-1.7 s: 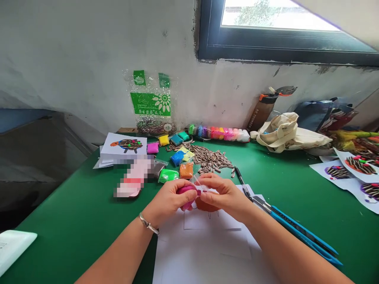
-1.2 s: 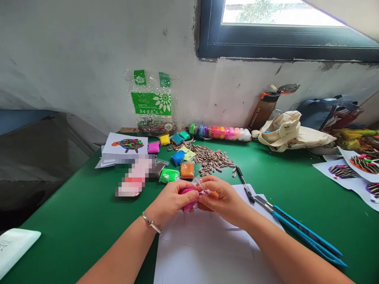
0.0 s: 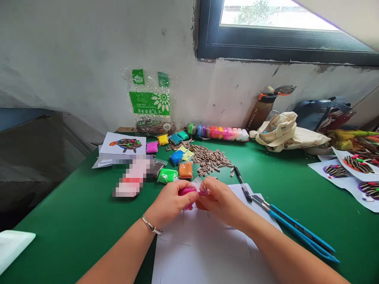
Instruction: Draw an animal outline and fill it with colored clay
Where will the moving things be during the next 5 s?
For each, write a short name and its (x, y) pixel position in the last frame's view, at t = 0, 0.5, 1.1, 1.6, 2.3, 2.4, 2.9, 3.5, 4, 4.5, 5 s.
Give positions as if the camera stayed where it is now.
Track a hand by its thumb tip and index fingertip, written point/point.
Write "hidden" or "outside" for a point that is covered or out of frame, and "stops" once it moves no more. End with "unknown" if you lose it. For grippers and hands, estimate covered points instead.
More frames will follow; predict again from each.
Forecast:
clear bag of magenta clay: (189, 192) (188, 190) (189, 190) (188, 190) (184, 186) (184, 186) (180, 174) stops
small piece of magenta clay: hidden hidden hidden hidden (209, 179) (209, 179) (206, 178) (192, 185) hidden hidden hidden
left hand: (202, 193)/(197, 198) (201, 192)/(197, 194) (200, 193)/(196, 194) (200, 191)/(195, 194) (192, 179)/(190, 186) (191, 179)/(191, 186) (185, 177)/(180, 169) (197, 187)/(198, 180) (198, 186)/(198, 182) stops
right hand: (200, 196)/(208, 199) (203, 195)/(201, 199) (203, 193)/(206, 196) (201, 189)/(210, 190) (211, 175)/(212, 180) (210, 176)/(211, 177) (208, 177)/(207, 173) (202, 182)/(203, 184) (202, 182)/(201, 184) (203, 180)/(203, 181) (201, 183)/(206, 192)

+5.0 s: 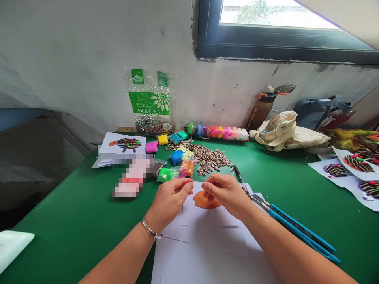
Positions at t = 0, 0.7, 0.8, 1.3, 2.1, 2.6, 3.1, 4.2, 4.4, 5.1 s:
small piece of magenta clay: hidden hidden hidden (199, 181) (191, 184) (198, 191) stops
left hand: (196, 183)/(196, 184) (196, 184)/(197, 184) (196, 185)/(197, 185) (199, 184)/(201, 191) (200, 186)/(199, 194) (204, 199)/(202, 206) (204, 200)/(199, 208) (203, 198)/(199, 210) (202, 193)/(200, 205) (202, 197)/(200, 208)
right hand: (201, 183)/(205, 192) (202, 181)/(203, 190) (201, 182)/(203, 191) (200, 184)/(195, 181) (201, 192)/(192, 178) (199, 189)/(199, 194) (197, 192)/(202, 198) (196, 191)/(201, 198) (197, 189)/(201, 196) (195, 192)/(200, 197)

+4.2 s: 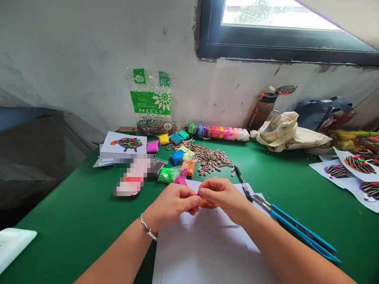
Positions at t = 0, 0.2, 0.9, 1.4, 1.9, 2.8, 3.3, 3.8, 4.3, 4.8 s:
left hand: (204, 198)/(200, 210) (203, 193)/(201, 204) (203, 196)/(201, 207) (200, 191)/(196, 202) (202, 192)/(198, 202) (202, 188)/(199, 201) (201, 187)/(200, 198) (202, 187)/(198, 200) (202, 191)/(198, 201) (200, 191)/(195, 201)
right hand: (197, 191)/(202, 198) (198, 188)/(202, 195) (196, 191)/(201, 197) (201, 184)/(202, 190) (199, 186)/(203, 194) (200, 181)/(199, 187) (198, 187)/(202, 193) (196, 189)/(201, 195) (196, 191)/(199, 196) (197, 189)/(198, 195)

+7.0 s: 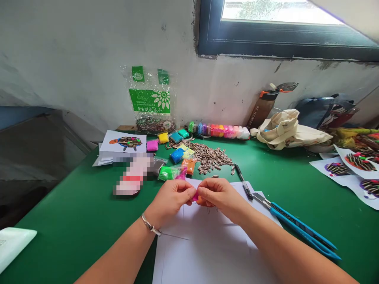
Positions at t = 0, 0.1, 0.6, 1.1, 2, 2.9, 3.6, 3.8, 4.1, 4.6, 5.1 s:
small piece of magenta clay: (195, 197) (194, 197) (189, 202) (191, 200) (192, 203) (196, 203) (197, 202) (196, 202) (193, 201) stops
left hand: (199, 189)/(196, 199) (198, 188)/(195, 200) (187, 189)/(188, 199) (190, 201)/(192, 210) (190, 199)/(191, 208) (193, 208)/(196, 211) (193, 205)/(195, 209) (192, 205)/(195, 209) (191, 205)/(194, 207) (186, 205)/(188, 210) (188, 206)/(189, 213)
right hand: (196, 189)/(199, 198) (196, 191)/(200, 200) (195, 199)/(191, 208) (202, 193)/(200, 200) (211, 206)/(197, 200) (221, 216)/(209, 189) (226, 222)/(213, 184) (219, 220)/(209, 186) (211, 219)/(206, 185) (211, 221)/(206, 191) (209, 220)/(206, 192)

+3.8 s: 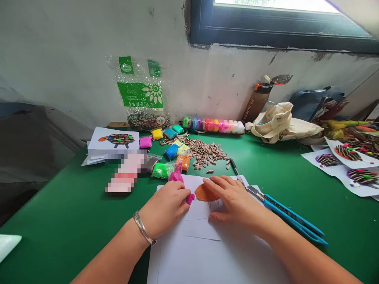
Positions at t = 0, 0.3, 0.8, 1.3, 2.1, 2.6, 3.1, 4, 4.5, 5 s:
left hand: (187, 202)/(189, 205) (185, 201)/(188, 204) (181, 202)/(183, 206) (182, 203)/(184, 209) (186, 211)/(185, 211) (187, 208)/(185, 210) (187, 207)/(186, 208) (187, 212)/(185, 210) (185, 213)/(184, 210) (183, 214)/(185, 209)
right hand: (213, 215)/(203, 181) (206, 214)/(201, 181) (205, 216)/(200, 187) (204, 215)/(200, 188) (204, 216)/(201, 189) (204, 216)/(201, 190) (203, 215)/(200, 190) (204, 216)/(200, 190) (199, 217)/(194, 191) (195, 221)/(188, 200)

